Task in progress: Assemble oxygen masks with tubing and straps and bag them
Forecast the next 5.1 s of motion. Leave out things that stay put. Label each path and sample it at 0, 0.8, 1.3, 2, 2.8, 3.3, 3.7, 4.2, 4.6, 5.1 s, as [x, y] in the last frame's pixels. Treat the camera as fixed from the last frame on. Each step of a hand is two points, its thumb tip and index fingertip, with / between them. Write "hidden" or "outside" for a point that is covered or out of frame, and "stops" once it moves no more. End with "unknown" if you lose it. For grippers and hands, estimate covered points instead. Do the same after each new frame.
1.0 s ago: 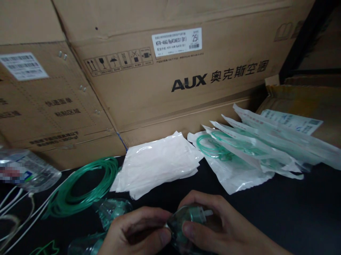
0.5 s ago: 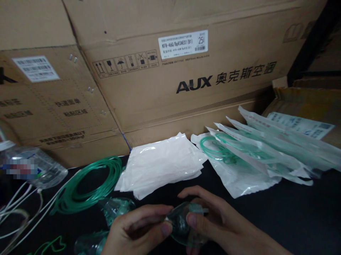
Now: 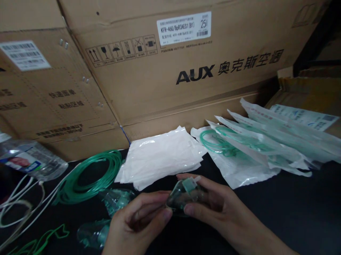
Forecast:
clear green oxygen mask: [182, 197] [181, 196] [182, 197] [184, 199] [188, 202] [188, 205] [183, 205] [180, 218] [180, 222] [180, 209]
left hand: [176, 208]/[169, 201] [173, 206]/[168, 201] [173, 208]/[169, 203] [177, 211]/[169, 210] [175, 207]/[168, 201] unknown
right hand: [180, 207]/[175, 185] [179, 210]/[176, 192] [180, 211]/[179, 196] [182, 214]/[181, 198] [178, 240]/[186, 187] [179, 220]/[188, 195] [176, 238]/[179, 190] [183, 227]/[171, 210] [181, 228]/[163, 216] [182, 219]/[172, 186]

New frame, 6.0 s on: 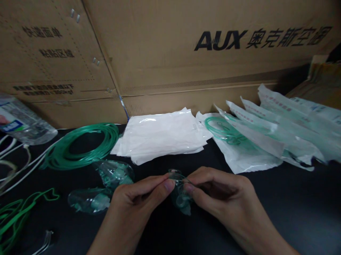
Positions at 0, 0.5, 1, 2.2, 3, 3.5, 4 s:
clear green oxygen mask: [180, 191] [179, 191] [176, 193] [183, 194] [184, 194] [185, 196] [190, 212]
right hand: [178, 197]/[180, 189] [183, 190]/[175, 189] [180, 195]/[173, 185] [188, 186]/[184, 189] [184, 207]/[179, 206] [191, 209]/[179, 214] [199, 222]/[180, 240]

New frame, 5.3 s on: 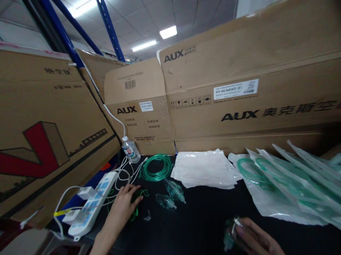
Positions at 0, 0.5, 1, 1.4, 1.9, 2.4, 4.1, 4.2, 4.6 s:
clear green oxygen mask: hidden [238, 229] [263, 235] [260, 232] [259, 224] [257, 229] outside outside outside
green elastic strap: hidden hidden [207, 217] [201, 225] [231, 230] [228, 226] hidden hidden hidden

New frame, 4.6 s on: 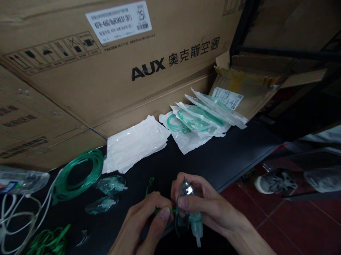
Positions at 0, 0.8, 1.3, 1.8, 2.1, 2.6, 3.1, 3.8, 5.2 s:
clear green oxygen mask: [188, 208] [186, 209] [173, 190] [166, 186] [167, 189] [168, 189] [168, 191] [159, 194] [182, 172]
green elastic strap: hidden [160, 212] [155, 202] [159, 200] [161, 201] [163, 203] [162, 207] [168, 215] [148, 189]
right hand: [178, 205]/[179, 200] [176, 204]/[177, 200] [179, 199]/[181, 186] [175, 202]/[166, 204] [178, 203]/[170, 204] [176, 201]/[172, 202] [177, 204]/[164, 202] [192, 195]/[179, 195] [181, 171]/[182, 157]

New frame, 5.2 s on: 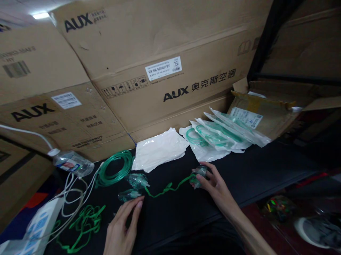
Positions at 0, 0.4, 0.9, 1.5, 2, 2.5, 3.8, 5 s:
clear green oxygen mask: [199, 177] [195, 187] [195, 184] [181, 170] [174, 166] [174, 168] [173, 179] [173, 179]
green elastic strap: [168, 188] [169, 197] [171, 203] [179, 182] [173, 180] [171, 178] [166, 182] [167, 176]
left hand: [141, 206]/[144, 199] [148, 195]/[145, 195] [150, 196]/[150, 197] [170, 169]/[172, 171] [166, 171]/[168, 175] [165, 168]/[166, 176] [168, 170]/[172, 171] [172, 178]/[175, 173]
right hand: [198, 175]/[200, 165] [196, 185]/[190, 179] [199, 185]/[192, 177] [179, 164]/[177, 165] [169, 168]/[170, 165] [171, 172]/[167, 163] [171, 172]/[169, 173] [176, 173]/[173, 175]

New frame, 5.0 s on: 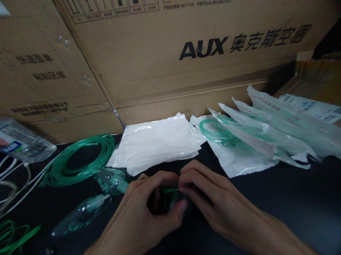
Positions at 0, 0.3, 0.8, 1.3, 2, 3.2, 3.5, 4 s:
clear green oxygen mask: [178, 200] [176, 203] [172, 191] [170, 189] [167, 188] [180, 181] [179, 182] [226, 211]
green elastic strap: [166, 193] [164, 191] [166, 188] [167, 190] [170, 184] [178, 193] [177, 191] [202, 219]
left hand: [175, 197]/[182, 188] [166, 189]/[171, 187] [168, 191]/[176, 185] [167, 195]/[179, 187] [164, 189]/[168, 182] [180, 198]/[177, 176] [184, 206]/[179, 179] [64, 159]/[76, 157]
right hand: [184, 188]/[178, 194] [190, 184]/[184, 190] [181, 194]/[174, 195] [183, 194]/[175, 200] [196, 181]/[186, 186] [177, 201]/[171, 177] [183, 180]/[173, 164] [225, 193]/[211, 189]

